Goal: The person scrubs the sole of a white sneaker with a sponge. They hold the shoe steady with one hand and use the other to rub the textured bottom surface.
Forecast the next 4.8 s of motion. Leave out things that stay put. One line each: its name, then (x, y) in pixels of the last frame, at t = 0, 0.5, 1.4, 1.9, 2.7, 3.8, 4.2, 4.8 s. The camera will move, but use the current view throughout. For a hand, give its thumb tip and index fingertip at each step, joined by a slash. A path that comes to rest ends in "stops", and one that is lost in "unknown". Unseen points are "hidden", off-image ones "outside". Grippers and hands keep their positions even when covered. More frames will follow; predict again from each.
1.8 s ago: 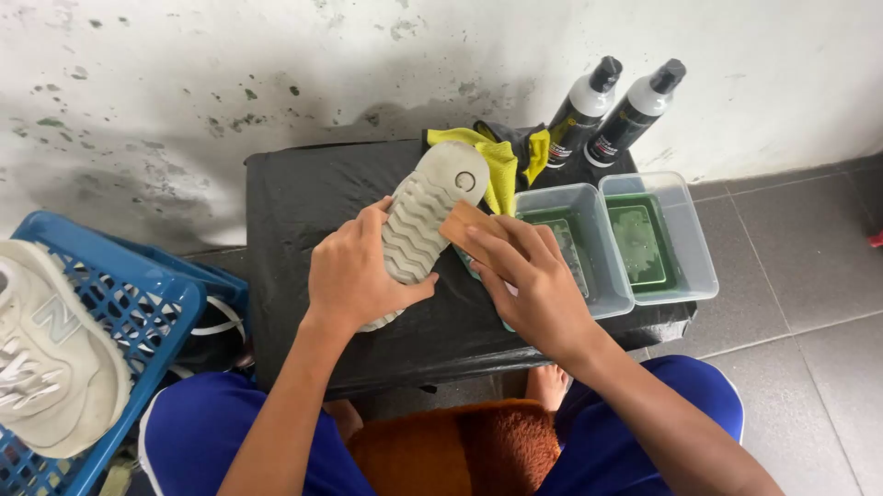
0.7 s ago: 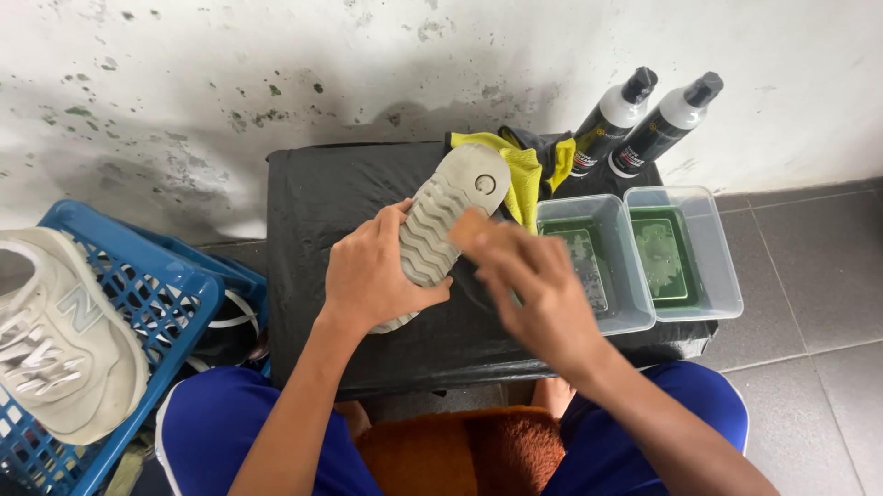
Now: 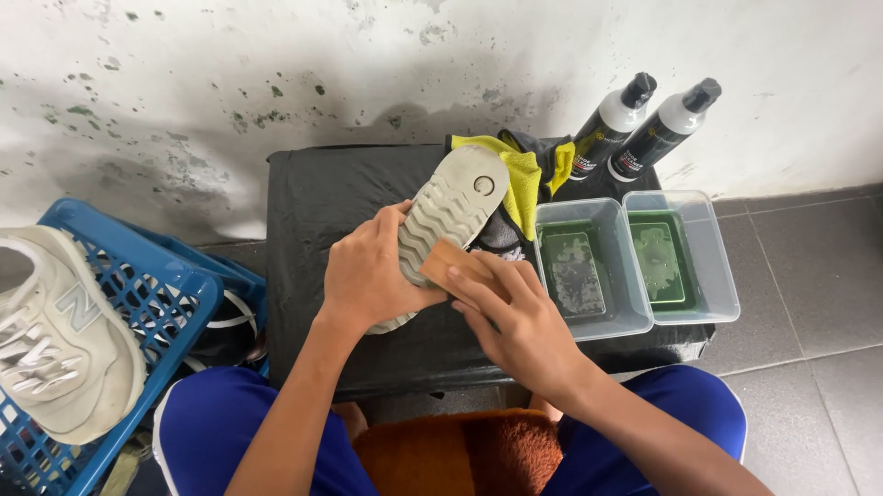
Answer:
orange-brown scrubbing block: (455, 270) (450, 265) (456, 259) (449, 262) (463, 253) (445, 271) (463, 258) (442, 273)
left hand: (448, 286)/(407, 210) (454, 286)/(405, 211) (450, 283)/(407, 211) (456, 290)/(406, 211) (454, 284)/(410, 211) (444, 315)/(410, 223) stops
right hand: (459, 310)/(449, 272) (456, 305)/(446, 270) (458, 302)/(446, 263) (453, 304)/(439, 267) (463, 291)/(453, 256) (454, 311)/(435, 276) (465, 298)/(454, 262) (452, 312)/(435, 277)

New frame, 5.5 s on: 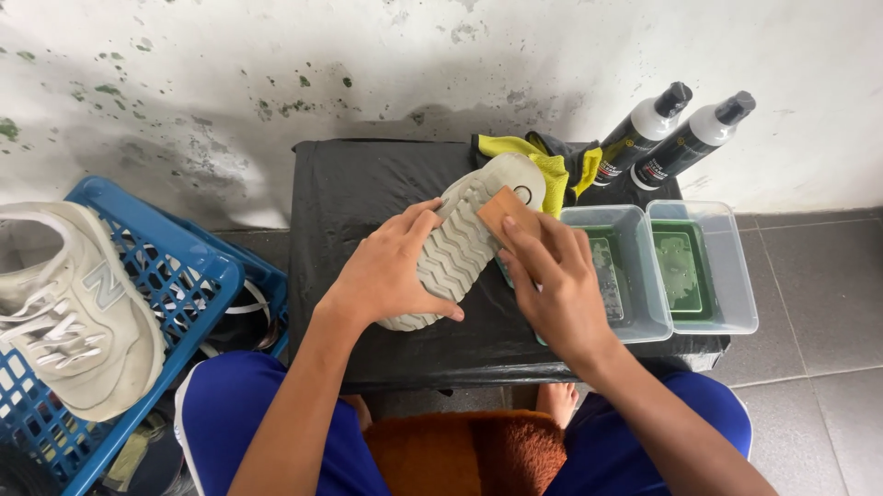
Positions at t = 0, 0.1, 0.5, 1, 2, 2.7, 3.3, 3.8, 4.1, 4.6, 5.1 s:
orange-brown scrubbing block: (510, 222) (482, 247) (514, 223) (497, 242) (485, 250) (507, 230) (517, 223) (490, 232) (521, 199) (467, 260) (477, 244)
right hand: (506, 259)/(507, 223) (485, 284)/(478, 251) (509, 257)/(511, 222) (496, 280)/(491, 243) (483, 289)/(478, 256) (505, 265)/(503, 231) (511, 259)/(511, 222) (486, 268)/(483, 235) (512, 234)/(513, 197) (467, 298)/(459, 262) (482, 280)/(471, 250)

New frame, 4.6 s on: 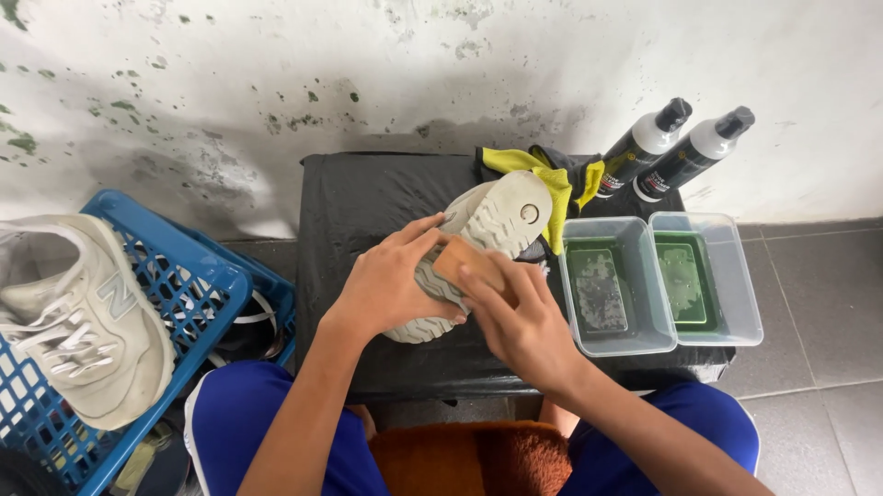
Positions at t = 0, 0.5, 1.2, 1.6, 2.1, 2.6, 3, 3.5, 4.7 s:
orange-brown scrubbing block: (469, 267) (479, 252) (474, 270) (482, 264) (467, 279) (469, 278) (470, 280) (475, 273) (549, 209)
right hand: (469, 305)/(460, 270) (483, 288)/(473, 258) (474, 308)/(467, 274) (484, 301)/(476, 269) (472, 318)/(463, 284) (476, 318)/(468, 281) (473, 319)/(466, 283) (477, 312)/(470, 277) (539, 248)/(546, 206)

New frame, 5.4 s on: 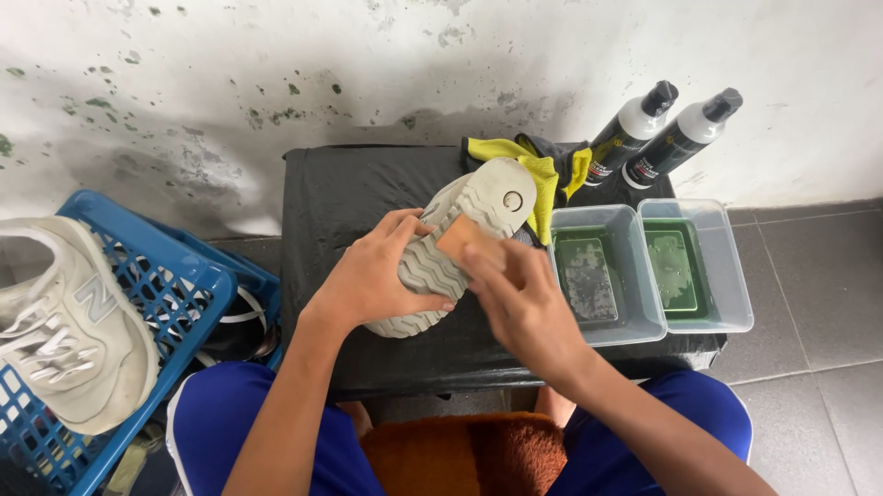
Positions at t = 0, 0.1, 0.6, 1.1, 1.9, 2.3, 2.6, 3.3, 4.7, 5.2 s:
orange-brown scrubbing block: (470, 245) (470, 244) (517, 195) (535, 179) (514, 190) (495, 205) (525, 192) (483, 228) (446, 271) (474, 239)
right hand: (475, 289)/(465, 250) (474, 284)/(465, 246) (520, 233)/(514, 196) (530, 214)/(532, 176) (510, 231)/(508, 193) (493, 246)/(489, 206) (517, 229)/(520, 190) (483, 271)/(475, 231) (454, 313)/(437, 277) (476, 280)/(468, 242)

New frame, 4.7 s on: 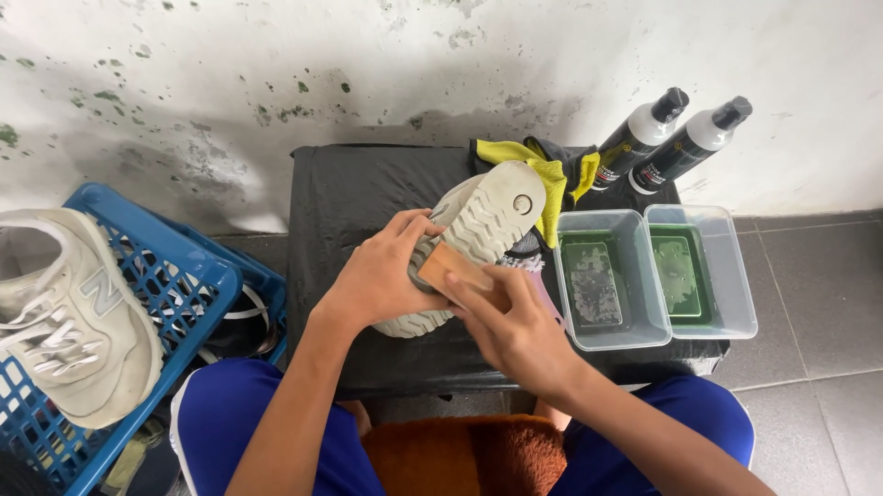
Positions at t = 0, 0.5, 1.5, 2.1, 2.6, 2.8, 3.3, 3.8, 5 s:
orange-brown scrubbing block: (455, 274) (483, 243) (474, 259) (497, 234) (538, 207) (509, 226) (528, 191) (523, 200) (529, 203)
right hand: (461, 317)/(446, 280) (484, 284)/(478, 246) (476, 302)/(469, 264) (498, 275)/(496, 235) (529, 244)/(537, 204) (509, 266)/(508, 226) (524, 230)/(521, 191) (514, 239)/(514, 203) (517, 242)/(522, 200)

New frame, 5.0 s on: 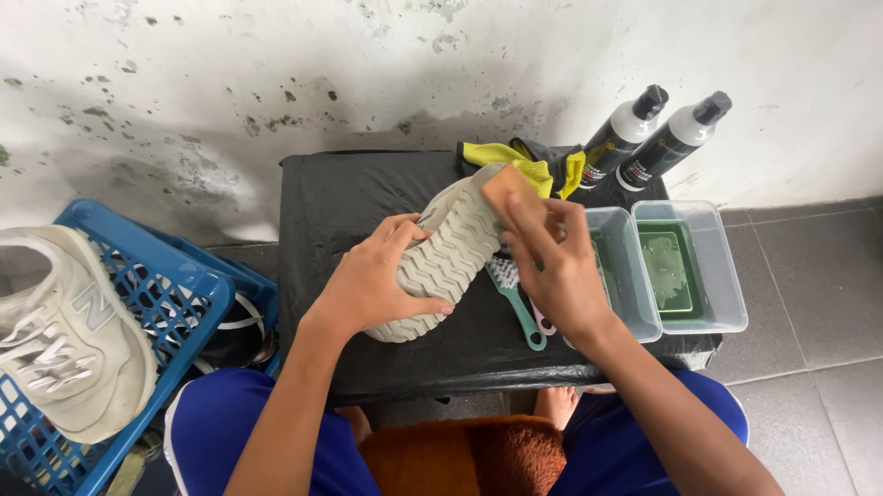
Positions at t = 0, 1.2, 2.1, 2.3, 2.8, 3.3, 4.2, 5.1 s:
orange-brown scrubbing block: (515, 200) (490, 223) (484, 224) (521, 200) (491, 232) (465, 257) (493, 239) (484, 250)
right hand: (505, 239)/(508, 198) (489, 262)/(484, 225) (485, 264)/(478, 226) (512, 238)/(514, 199) (489, 273)/(483, 233) (470, 303)/(459, 261) (489, 280)/(489, 238) (478, 292)/(479, 249)

